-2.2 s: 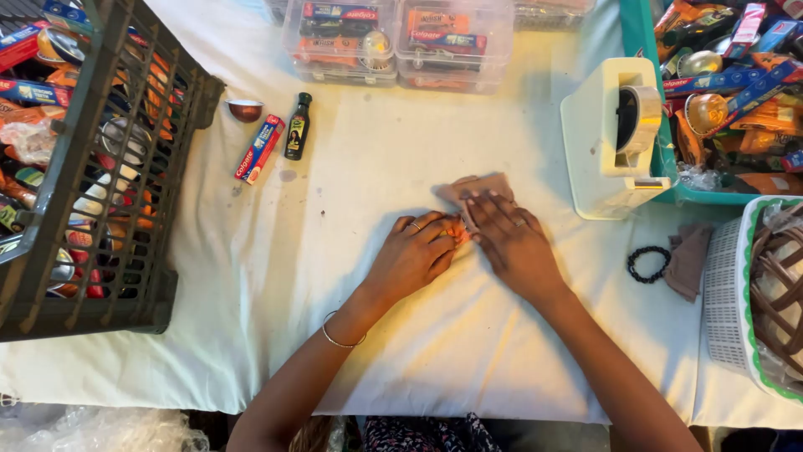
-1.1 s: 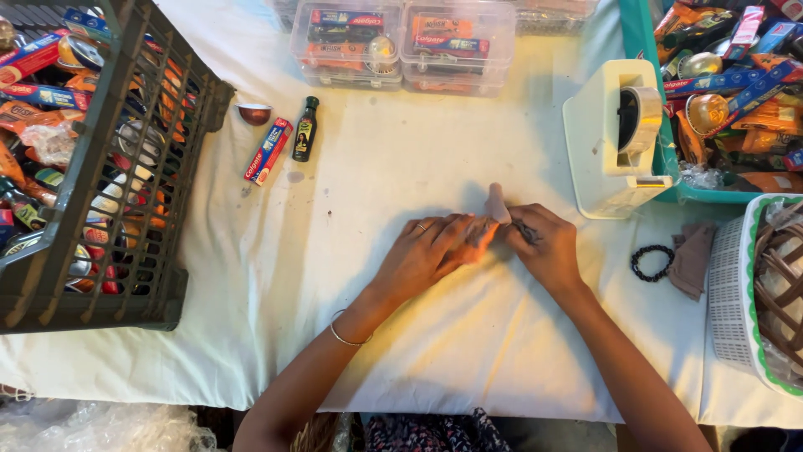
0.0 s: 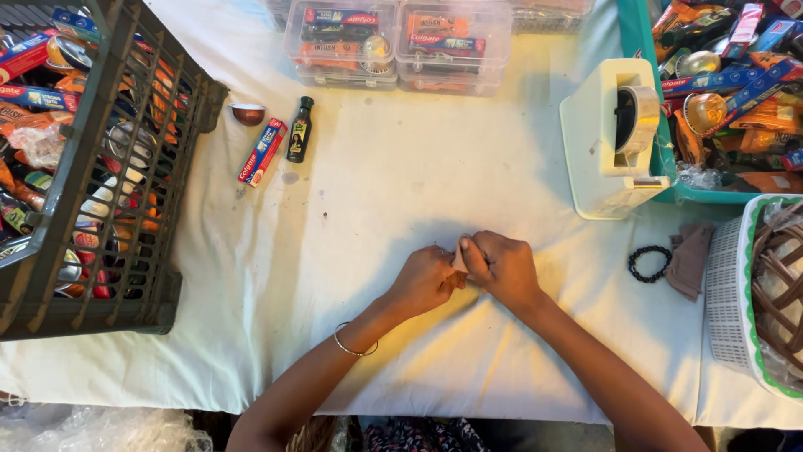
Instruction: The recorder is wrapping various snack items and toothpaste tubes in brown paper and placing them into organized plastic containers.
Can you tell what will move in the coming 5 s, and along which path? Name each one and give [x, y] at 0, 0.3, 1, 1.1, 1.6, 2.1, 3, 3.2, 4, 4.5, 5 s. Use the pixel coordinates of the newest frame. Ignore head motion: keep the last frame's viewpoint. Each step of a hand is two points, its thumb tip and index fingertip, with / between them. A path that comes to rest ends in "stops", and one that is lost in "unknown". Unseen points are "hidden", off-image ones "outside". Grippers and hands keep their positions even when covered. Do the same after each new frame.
orange Krish sachet: [469, 243] [468, 245] [459, 230] [458, 227] [451, 215] [470, 230] [462, 217] [463, 222] [482, 204] [491, 206] [471, 204]
brown cloth piece: [460, 257] [488, 214] [442, 220] [444, 219] [470, 222] [513, 221] [509, 216] [506, 216] [442, 248] [452, 247] [454, 259]
left hand: [449, 278]/[460, 283] [458, 249]/[458, 252] [434, 227]/[451, 222] [433, 228]/[448, 232] [438, 224]/[454, 219] [456, 235]/[469, 212] [445, 227]/[445, 198] [454, 239]/[453, 210] [438, 236]/[451, 227] [444, 239]/[454, 237] [452, 248]/[460, 262]
right hand: [464, 240]/[479, 261] [508, 209]/[491, 228] [432, 271]/[431, 229] [446, 253]/[433, 227] [488, 237]/[478, 212] [493, 219]/[488, 213] [503, 208]/[492, 193] [494, 210]/[476, 201] [449, 279]/[430, 230] [450, 310]/[438, 245] [439, 265]/[437, 226]

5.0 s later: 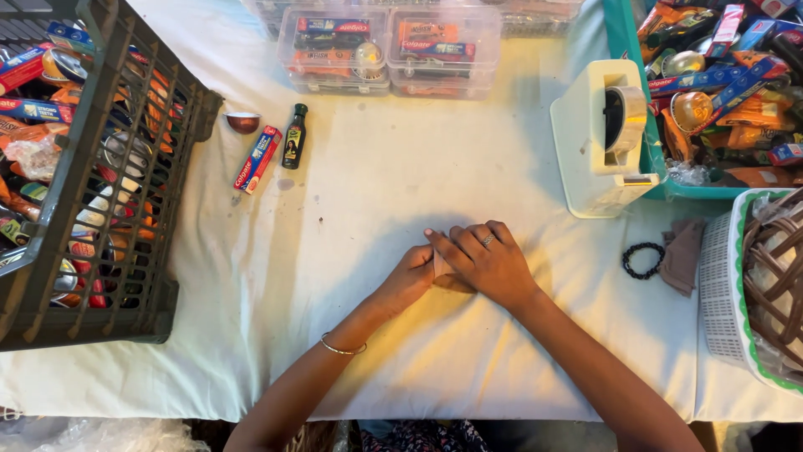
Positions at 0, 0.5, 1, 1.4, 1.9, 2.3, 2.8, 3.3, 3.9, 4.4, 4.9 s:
orange Krish sachet: [463, 209] [442, 208] [420, 207] [476, 270] [468, 263] [462, 257] [454, 251] [446, 235] [466, 214] [442, 243] [442, 231]
brown cloth piece: [447, 264] [447, 254] [488, 217] [509, 214] [456, 252] [459, 252] [472, 234] [490, 225] [415, 229] [439, 213] [468, 205]
left hand: [446, 253]/[454, 267] [434, 253]/[441, 262] [395, 210]/[414, 200] [458, 259]/[475, 260] [443, 250]/[460, 238] [447, 248]/[462, 249] [453, 247]/[470, 238] [449, 249]/[453, 218] [434, 233]/[449, 216] [434, 239]/[434, 237] [429, 228]/[449, 215]
right hand: [432, 270]/[429, 231] [448, 258]/[438, 223] [506, 223]/[506, 191] [534, 203]/[518, 174] [445, 274]/[450, 220] [451, 268]/[457, 230] [470, 232]/[464, 229] [477, 227]/[474, 222] [426, 279]/[415, 234] [464, 246]/[436, 215] [494, 234]/[467, 213]

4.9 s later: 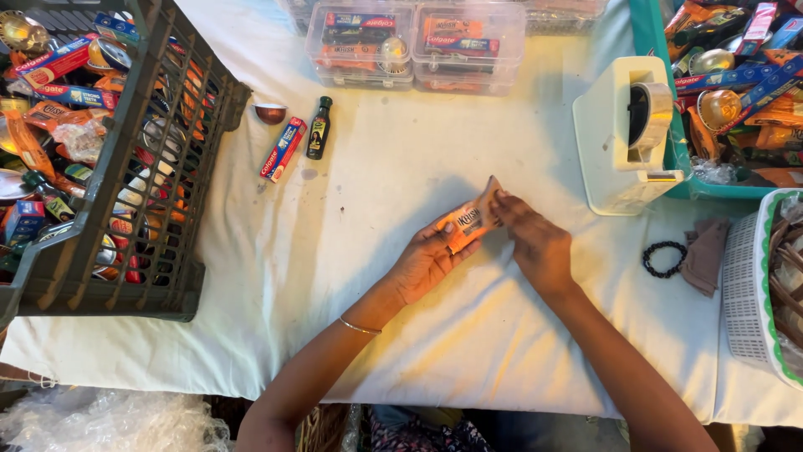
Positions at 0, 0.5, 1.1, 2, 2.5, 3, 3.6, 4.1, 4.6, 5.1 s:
orange Krish sachet: [463, 225] [492, 244] [487, 242] [466, 222] [478, 210] [460, 234] [477, 225] [475, 231] [479, 227] [481, 230]
brown cloth piece: [491, 200] [470, 215] [464, 227] [515, 204] [445, 219] [470, 215] [508, 212] [507, 214] [513, 214] [514, 215]
left hand: [451, 222]/[471, 209] [477, 249]/[492, 237] [461, 244]/[455, 238] [444, 223]/[433, 234] [444, 231]/[433, 235] [442, 221]/[437, 215] [450, 226]/[465, 221] [455, 228]/[461, 232] [453, 228]/[441, 198] [447, 233]/[442, 211]
right hand: [516, 230]/[489, 208] [482, 254]/[468, 209] [481, 255]/[472, 227] [504, 224]/[504, 209] [453, 268]/[444, 223] [486, 243]/[477, 217] [498, 232]/[499, 220] [498, 236]/[498, 228] [504, 229]/[503, 222] [504, 227]/[501, 226]

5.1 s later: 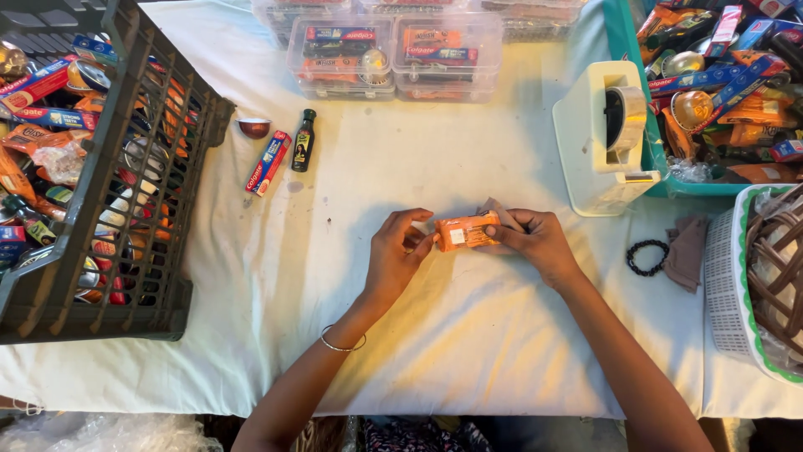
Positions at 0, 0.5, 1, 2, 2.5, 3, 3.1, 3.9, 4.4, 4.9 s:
orange Krish sachet: [468, 232] [472, 218] [473, 216] [463, 222] [462, 229] [464, 226] [448, 232] [462, 225] [449, 236] [453, 232]
brown cloth piece: [499, 216] [512, 195] [521, 191] [490, 189] [494, 220] [495, 214] [469, 213] [485, 201] [465, 207] [479, 210]
left hand: [434, 237]/[429, 215] [449, 265]/[454, 230] [439, 265]/[455, 236] [436, 269]/[452, 237] [437, 238]/[447, 229] [423, 242]/[441, 235] [423, 243]/[440, 241] stops
right hand: [490, 229]/[488, 227] [517, 205]/[518, 188] [530, 201]/[531, 181] [489, 219]/[491, 189] [503, 231]/[491, 211] [505, 227]/[495, 203] [483, 239]/[472, 217] [498, 229]/[482, 208] [473, 245]/[456, 223] [497, 238]/[472, 226]

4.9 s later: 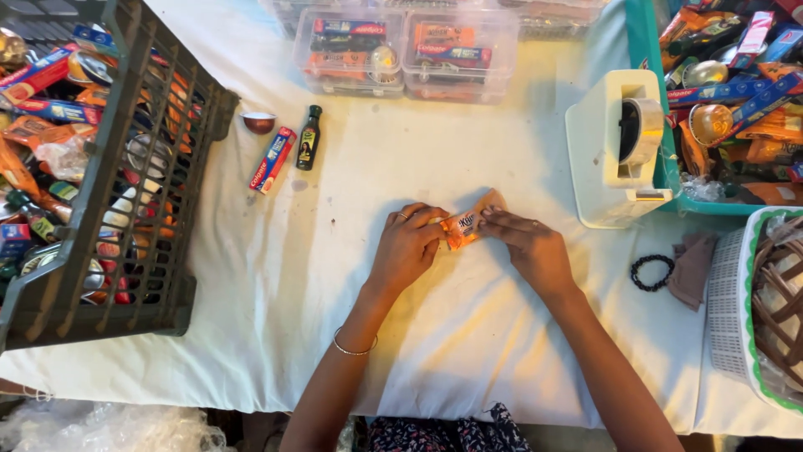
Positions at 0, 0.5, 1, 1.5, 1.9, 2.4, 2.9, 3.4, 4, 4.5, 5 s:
orange Krish sachet: [462, 227] [453, 226] [462, 228] [464, 228] [454, 244] [460, 244] [465, 244] [471, 244] [470, 236] [456, 230] [444, 220]
brown cloth piece: [489, 206] [475, 202] [489, 193] [481, 198] [470, 230] [475, 230] [469, 234] [476, 230] [497, 229] [498, 251] [486, 227]
left hand: [435, 238]/[444, 236] [457, 247]/[453, 196] [455, 249]/[451, 197] [454, 245]/[466, 212] [444, 239]/[459, 222] [455, 243]/[459, 237] [458, 246]/[458, 238] [452, 242]/[456, 233] [461, 248]/[462, 230] [449, 230]/[451, 206] [441, 226]/[440, 208]
right hand: [506, 235]/[481, 222] [486, 234]/[477, 214] [485, 235]/[478, 208] [492, 232]/[491, 209] [475, 251]/[475, 223] [492, 245]/[490, 227] [475, 256]/[477, 229] [483, 245]/[486, 229] [498, 232]/[500, 224] [476, 250]/[475, 241] [501, 224]/[498, 218]

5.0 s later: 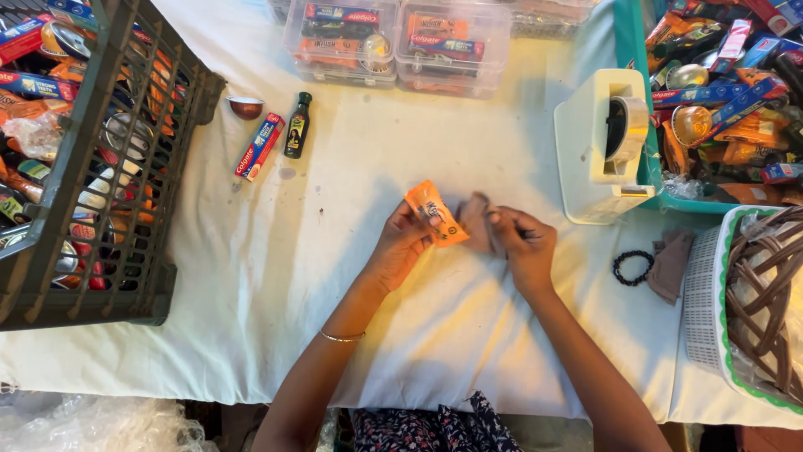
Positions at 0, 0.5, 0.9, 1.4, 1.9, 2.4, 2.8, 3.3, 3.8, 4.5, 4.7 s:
orange Krish sachet: [437, 213] [450, 206] [450, 216] [451, 229] [451, 241] [434, 217] [429, 255] [435, 227] [447, 228] [464, 229] [452, 220]
brown cloth piece: [478, 221] [462, 232] [453, 228] [458, 239] [480, 226] [444, 249] [444, 235] [472, 230] [438, 245] [500, 207] [521, 205]
left hand: [434, 220]/[432, 202] [454, 251]/[463, 202] [445, 264]/[458, 238] [450, 266]/[465, 248] [454, 254]/[464, 208] [419, 203]/[455, 203] [414, 202]/[456, 203] [393, 195]/[446, 190] [398, 199]/[453, 203] [436, 220]/[458, 211] [421, 212]/[442, 200]
right hand: [493, 218]/[490, 213] [493, 253]/[470, 244] [453, 255]/[431, 238] [462, 234]/[460, 207] [488, 217]/[483, 219] [451, 261]/[441, 246] [431, 270]/[440, 210] [495, 245]/[483, 236] [435, 276]/[431, 224] [504, 210]/[486, 201] [535, 216]/[524, 187]

